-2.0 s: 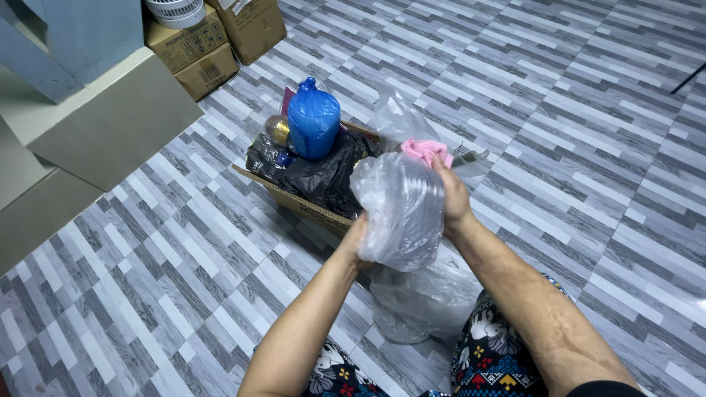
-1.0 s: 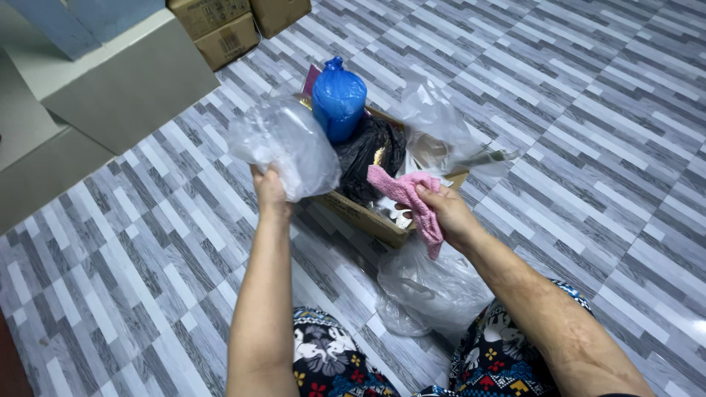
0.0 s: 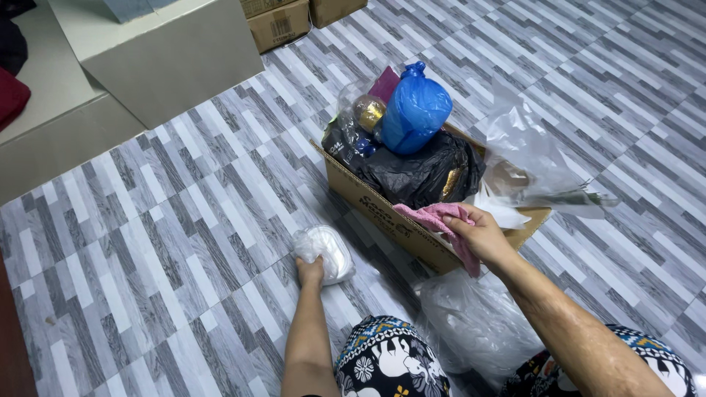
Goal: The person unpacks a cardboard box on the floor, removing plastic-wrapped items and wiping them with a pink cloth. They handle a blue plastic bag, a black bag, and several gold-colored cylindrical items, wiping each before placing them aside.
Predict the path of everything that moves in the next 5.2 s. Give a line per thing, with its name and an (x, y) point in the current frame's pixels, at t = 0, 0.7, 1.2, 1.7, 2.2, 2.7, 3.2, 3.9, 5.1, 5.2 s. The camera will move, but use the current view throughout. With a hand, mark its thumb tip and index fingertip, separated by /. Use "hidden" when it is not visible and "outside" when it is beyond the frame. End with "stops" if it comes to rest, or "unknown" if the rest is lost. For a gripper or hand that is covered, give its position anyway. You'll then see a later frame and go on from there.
pink cloth: (443, 222) (447, 218) (480, 213) (529, 211) (554, 204) (568, 200) (539, 203) (510, 213) (540, 194) (535, 196)
knotted blue plastic bag: (415, 111) (415, 111) (415, 111) (419, 114) (452, 115) (497, 206) (485, 220) (482, 230) (480, 220) (479, 221)
left hand: (322, 253)/(298, 251) (320, 256)/(298, 260) (368, 191)/(341, 170) (424, 144)/(415, 132) (434, 153)/(427, 153) (480, 217)/(455, 190) (512, 258)/(470, 187) (480, 260)/(473, 227) (489, 238)/(435, 187) (488, 239)/(441, 191)
right hand: (446, 218)/(439, 213) (453, 214)/(444, 209) (489, 209)/(478, 202) (539, 207)/(527, 199) (567, 197)/(555, 188) (569, 203)/(542, 181) (536, 200)/(516, 195) (507, 239)/(493, 214) (536, 214)/(549, 187) (535, 216)/(541, 192)

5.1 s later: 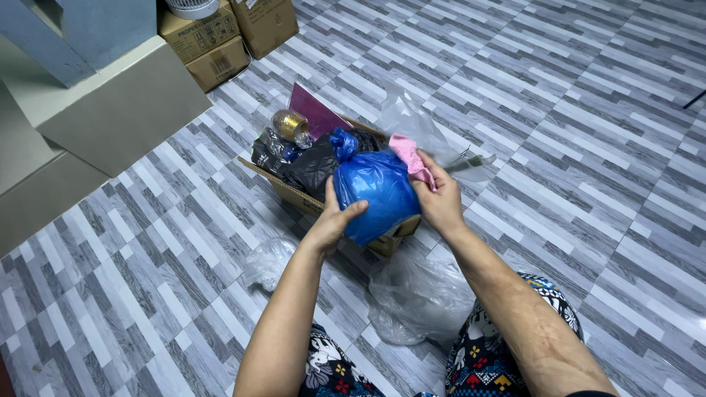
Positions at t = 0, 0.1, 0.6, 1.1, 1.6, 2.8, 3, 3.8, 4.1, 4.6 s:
pink cloth: (410, 159) (407, 161) (385, 191) (438, 152) (423, 167) (421, 178) (443, 188) (378, 187) (417, 211) (417, 172)
knotted blue plastic bag: (374, 193) (374, 195) (387, 183) (398, 197) (365, 183) (387, 203) (394, 200) (369, 167) (377, 183) (411, 215)
left hand: (366, 205)/(332, 173) (367, 206)/(338, 175) (380, 207)/(363, 180) (377, 213)/(364, 177) (348, 190)/(336, 173) (372, 211)/(362, 177) (371, 208)/(367, 181) (335, 200)/(365, 183) (344, 198)/(370, 184) (386, 233)/(377, 178)
right hand: (411, 177)/(416, 151) (411, 178)/(410, 157) (375, 212)/(365, 194) (441, 157)/(431, 157) (450, 151)/(449, 157) (428, 170)/(416, 159) (442, 160)/(432, 159) (370, 221)/(365, 189) (424, 172)/(398, 181) (432, 182)/(423, 193)

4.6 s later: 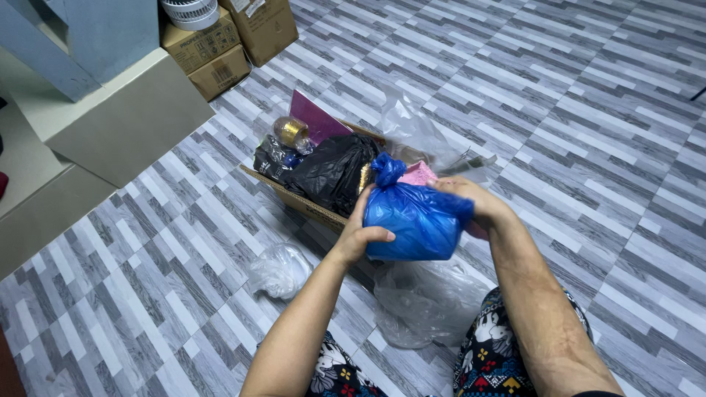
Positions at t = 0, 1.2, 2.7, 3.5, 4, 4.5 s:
pink cloth: (417, 175) (410, 173) (429, 173) (430, 169) (428, 184) (433, 182)
knotted blue plastic bag: (413, 218) (382, 209) (369, 193) (399, 223) (391, 228) (386, 224)
left hand: (388, 237)/(377, 182) (391, 220)/(351, 180) (345, 200)/(368, 186) (372, 217)/(391, 195) (359, 220)/(385, 198) (358, 216)/(381, 195)
right hand: (432, 184)/(423, 196) (403, 197)/(398, 175) (439, 170)/(426, 183) (421, 205)/(417, 188) (425, 230)/(404, 203) (426, 227)/(417, 186)

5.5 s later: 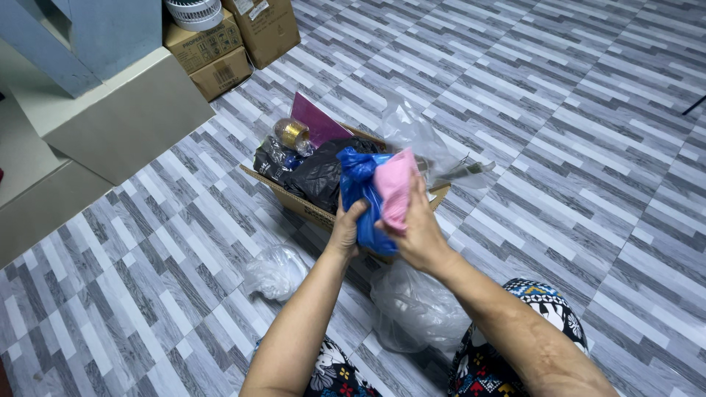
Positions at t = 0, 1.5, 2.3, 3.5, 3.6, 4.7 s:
pink cloth: (395, 185) (443, 157) (368, 160) (285, 215) (284, 214) (332, 193)
knotted blue plastic bag: (367, 198) (399, 199) (325, 198) (236, 225) (235, 231) (239, 254)
left hand: (366, 202)/(357, 175) (370, 212)/(362, 175) (291, 211)/(284, 204) (225, 244)/(213, 245) (224, 247)/(213, 248) (251, 222)/(221, 210)
right hand: (375, 223)/(411, 171) (445, 162)/(415, 162) (363, 181)/(360, 191) (286, 219)/(288, 217) (284, 219)/(287, 218) (339, 193)/(334, 190)

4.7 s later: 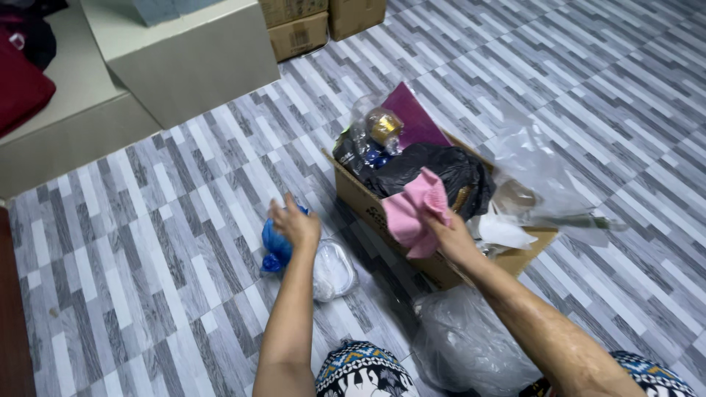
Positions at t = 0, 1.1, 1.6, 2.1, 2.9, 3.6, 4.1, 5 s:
pink cloth: (416, 212) (533, 287) (530, 291) (531, 296) (545, 297) (550, 299) (565, 312) (568, 318)
black plastic bag: (441, 176) (490, 237) (486, 264) (485, 271) (489, 277) (494, 280) stops
gold thread spool: hidden hidden hidden (519, 265) (540, 261) (585, 251) (459, 205) (653, 284)
left hand: (314, 214)/(287, 195) (480, 212)/(482, 209) (515, 289)/(508, 282) (489, 262)/(479, 262) (521, 264)/(504, 238) (522, 217)/(488, 183) (402, 188)/(397, 190) (487, 284)/(477, 259)
right hand: (425, 215)/(418, 208) (538, 229)/(548, 219) (517, 240)/(538, 223) (526, 262)/(520, 246) (551, 235)/(534, 235) (555, 236)/(542, 233) (539, 274)/(530, 245) (551, 286)/(531, 247)

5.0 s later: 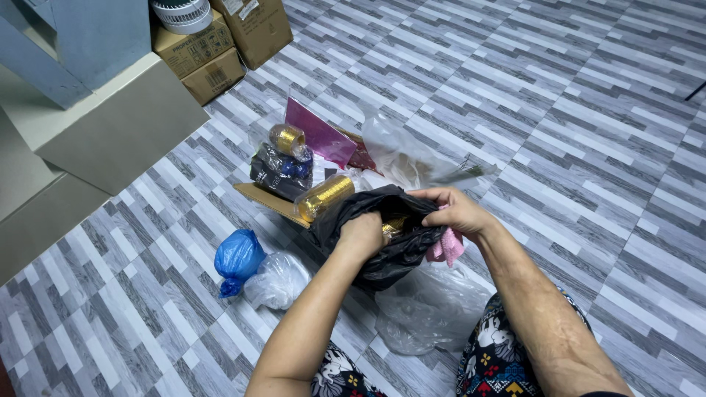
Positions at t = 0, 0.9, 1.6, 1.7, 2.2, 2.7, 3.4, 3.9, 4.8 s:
pink cloth: (447, 246) (437, 252) (446, 243) (447, 242) (456, 237) (463, 242) (448, 253) (455, 233) (482, 202)
black plastic bag: (381, 236) (375, 242) (381, 247) (382, 245) (382, 221) (390, 227) (390, 236) (388, 228) (424, 154)
gold thread spool: (392, 228) (401, 227) (409, 216) (405, 202) (295, 164) (352, 180) (352, 194) stops
left hand: (388, 240)/(377, 221) (398, 244)/(391, 215) (398, 243)/(402, 200) (403, 233)/(402, 179) (309, 160)/(267, 153) (359, 192)/(340, 158) (398, 230)/(397, 212) (409, 209)/(410, 193) (307, 161)/(285, 146)
right hand: (426, 223)/(405, 196) (417, 220)/(422, 219) (421, 212)/(425, 203) (421, 210)/(425, 204) (434, 206)/(425, 196) (425, 212)/(415, 186) (410, 224)/(398, 201) (424, 196)/(423, 189) (494, 151)/(492, 149)

